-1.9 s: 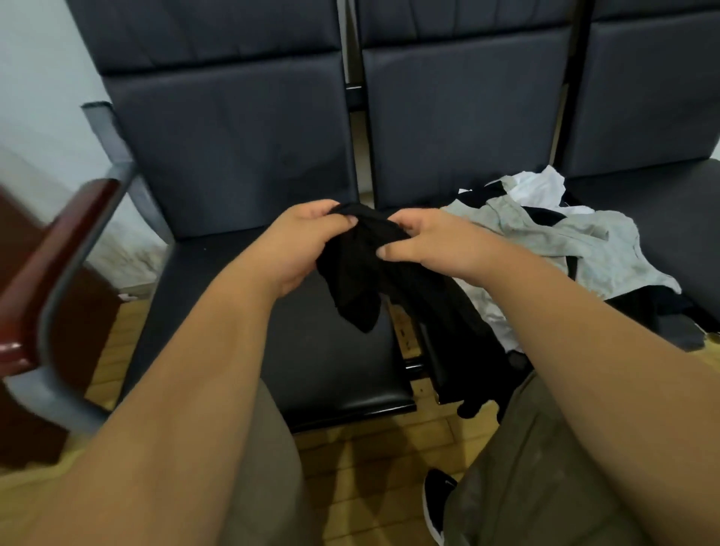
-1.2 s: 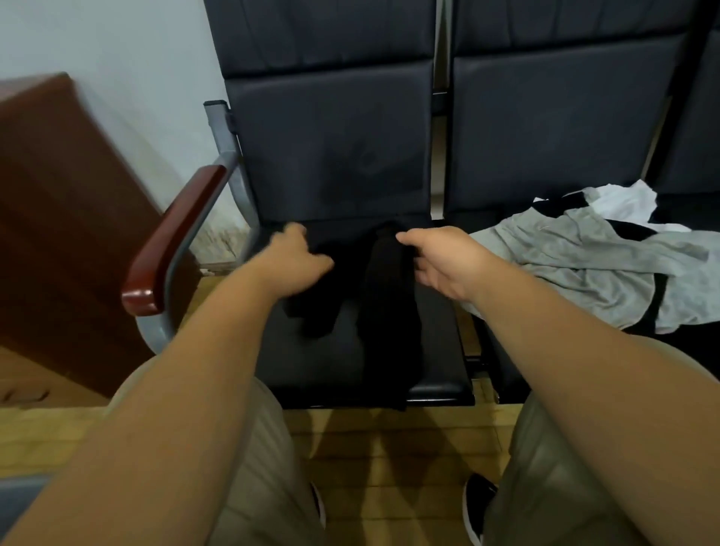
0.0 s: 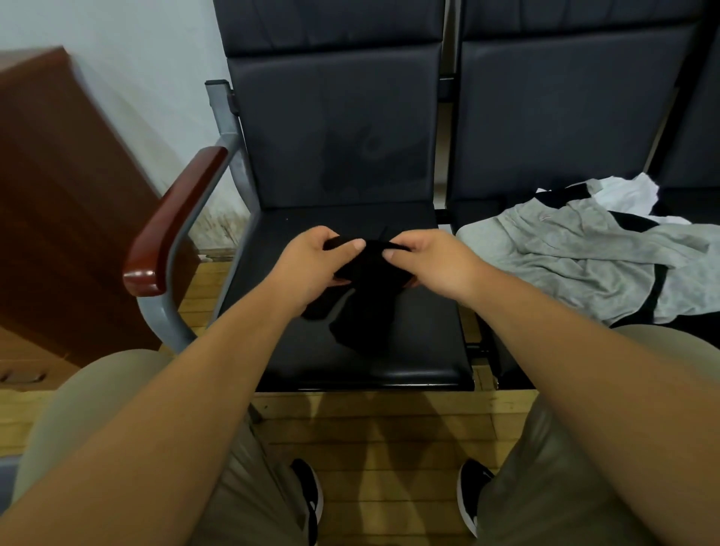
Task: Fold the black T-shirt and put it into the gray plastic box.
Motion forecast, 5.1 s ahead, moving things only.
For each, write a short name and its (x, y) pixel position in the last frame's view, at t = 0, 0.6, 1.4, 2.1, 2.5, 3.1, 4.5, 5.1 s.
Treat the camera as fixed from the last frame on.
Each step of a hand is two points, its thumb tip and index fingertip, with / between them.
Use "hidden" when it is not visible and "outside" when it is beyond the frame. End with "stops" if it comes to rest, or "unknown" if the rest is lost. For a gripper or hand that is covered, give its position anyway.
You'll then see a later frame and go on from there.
black T-shirt: (366, 290) (377, 271) (348, 281) (357, 289) (367, 284) (409, 184) (342, 305) (345, 302)
left hand: (361, 242)/(350, 250) (313, 227)/(333, 219) (235, 171)/(238, 179) (300, 223)/(287, 249) (296, 196)/(301, 222) outside (209, 174)/(200, 197) (247, 196)/(241, 216)
right hand: (385, 251)/(379, 254) (418, 211)/(408, 211) (415, 288)/(424, 288) (427, 270)/(431, 279) (428, 243)/(423, 252) outside (447, 217)/(473, 223) (439, 190)/(442, 194)

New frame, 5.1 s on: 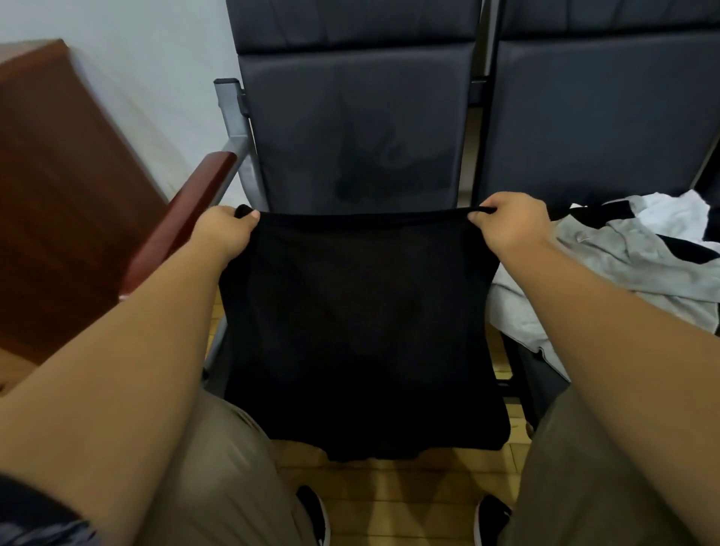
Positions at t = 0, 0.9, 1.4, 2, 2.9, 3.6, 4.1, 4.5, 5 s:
black T-shirt: (362, 332) (365, 348) (364, 348) (366, 340) (365, 336) (358, 323) (354, 338) stops
left hand: (257, 211)/(249, 233) (259, 244)/(257, 245) (317, 298)/(300, 272) (320, 266)/(302, 243) (319, 278)/(302, 251) (305, 278)/(283, 258) (247, 374)/(230, 380) (247, 401)/(238, 401) (293, 454)/(291, 453)
right hand: (473, 211)/(475, 215) (461, 243)/(453, 234) (404, 291)/(415, 267) (402, 266)/(410, 241) (382, 277)/(395, 246) (385, 274)/(399, 248) (411, 331)/(423, 324) (456, 397)/(467, 408) (416, 441)/(423, 449)

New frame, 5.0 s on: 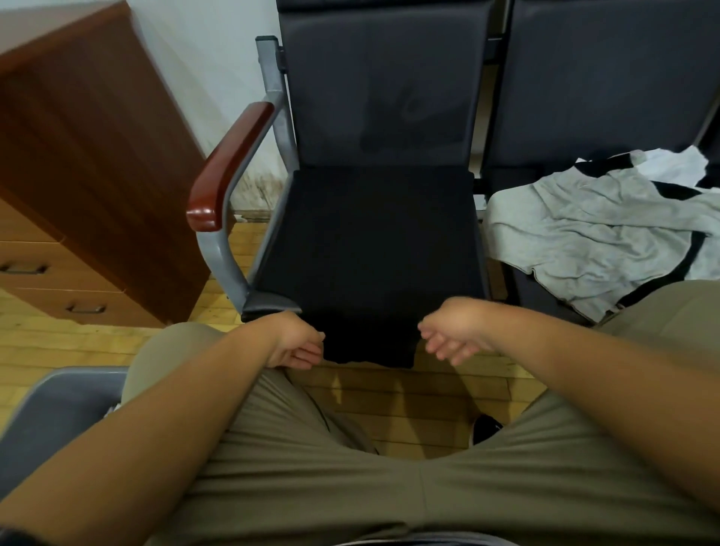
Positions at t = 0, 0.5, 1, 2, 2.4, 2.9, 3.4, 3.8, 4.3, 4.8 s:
black T-shirt: (374, 257) (374, 257) (375, 265) (378, 225) (378, 225) (384, 214) (384, 207) stops
left hand: (322, 341)/(319, 345) (318, 350)/(326, 347) (336, 356)/(326, 354) (334, 250)/(328, 235) (342, 261)/(334, 254) (336, 189)/(334, 190) (345, 187)/(343, 186) (337, 156)/(334, 174) (313, 240)/(302, 232) (305, 235)/(297, 223)
right hand: (422, 328)/(428, 339) (411, 359)/(412, 344) (409, 369)/(413, 360) (409, 232)/(417, 232) (407, 257)/(415, 260) (421, 183)/(425, 181) (410, 182)/(411, 183) (419, 161)/(416, 165) (444, 230)/(448, 228) (451, 229)/(455, 226)

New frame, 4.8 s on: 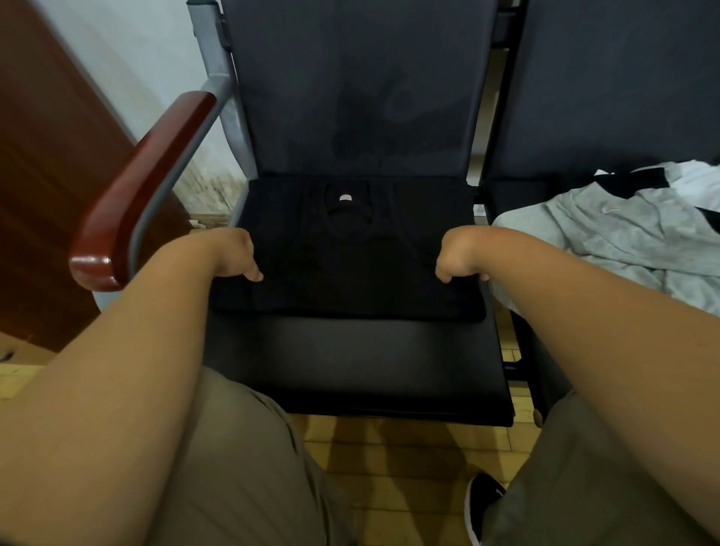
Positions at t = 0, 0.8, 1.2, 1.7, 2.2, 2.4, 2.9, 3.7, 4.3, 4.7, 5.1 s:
black T-shirt: (354, 250) (357, 247) (357, 271) (362, 285) (376, 290) (372, 292) (373, 290) (352, 288) (352, 288) (352, 288) (350, 294)
left hand: (257, 281)/(247, 263) (326, 309)/(346, 278) (330, 344)/(351, 306) (319, 257)/(324, 256) (314, 214)/(318, 200) (319, 214)/(315, 208) (316, 208)/(308, 202) (261, 221)/(258, 226) (228, 330)/(213, 323) (222, 316)/(218, 310) (221, 329)/(217, 323)
right hand: (450, 274)/(455, 266) (381, 296)/(369, 260) (392, 325)/(372, 283) (385, 271)/(381, 270) (398, 240)/(393, 222) (401, 243)/(389, 220) (394, 243)/(388, 223) (379, 229)/(381, 222) (271, 233)/(277, 247) (246, 232)/(254, 237) (243, 226)/(235, 205)

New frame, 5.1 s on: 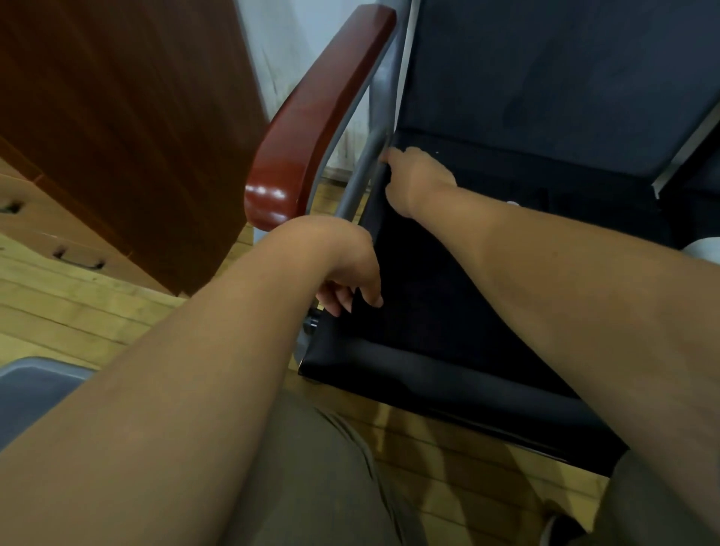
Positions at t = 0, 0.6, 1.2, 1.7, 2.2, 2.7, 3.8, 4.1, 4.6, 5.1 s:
black T-shirt: (467, 287) (546, 287) (561, 291) (613, 276) (613, 276) (607, 270) (544, 282) (544, 282) (551, 282) (587, 259)
left hand: (372, 304)/(365, 295) (495, 314)/(495, 298) (553, 334)/(537, 325) (673, 358)/(684, 356) (684, 384)/outside (703, 385)/outside (466, 344)/(480, 334) (511, 372)/(515, 344) (517, 355)/(524, 334) (574, 264)/(579, 235)
right hand: (393, 185)/(384, 158) (527, 160)/(511, 161) (592, 186)/(561, 179) (708, 223)/(676, 220) (680, 248)/(667, 205) (676, 222)/(676, 214) (531, 191)/(500, 175) (561, 209)/(536, 222) (625, 329)/(578, 320) (600, 268)/(607, 273)

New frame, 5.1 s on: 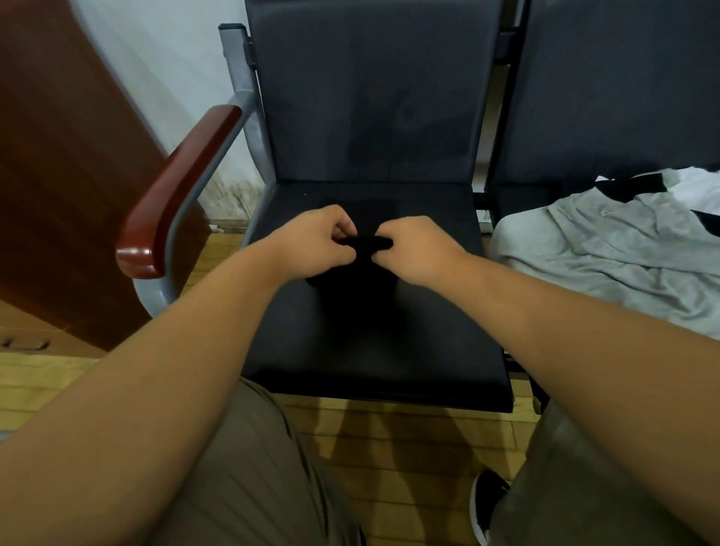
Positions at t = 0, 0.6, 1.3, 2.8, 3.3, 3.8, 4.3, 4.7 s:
black T-shirt: (362, 250) (361, 255) (358, 268) (238, 277) outside outside outside outside
left hand: (353, 255)/(354, 235) (326, 259)/(338, 254) (323, 234)/(324, 232) (223, 262)/(230, 245) outside outside outside outside
right hand: (376, 254)/(376, 256) (384, 261)/(386, 259) (377, 231)/(378, 230) (309, 232)/(283, 223) (35, 388)/(31, 383) (31, 489)/(22, 502) outside (51, 453)/(70, 455)

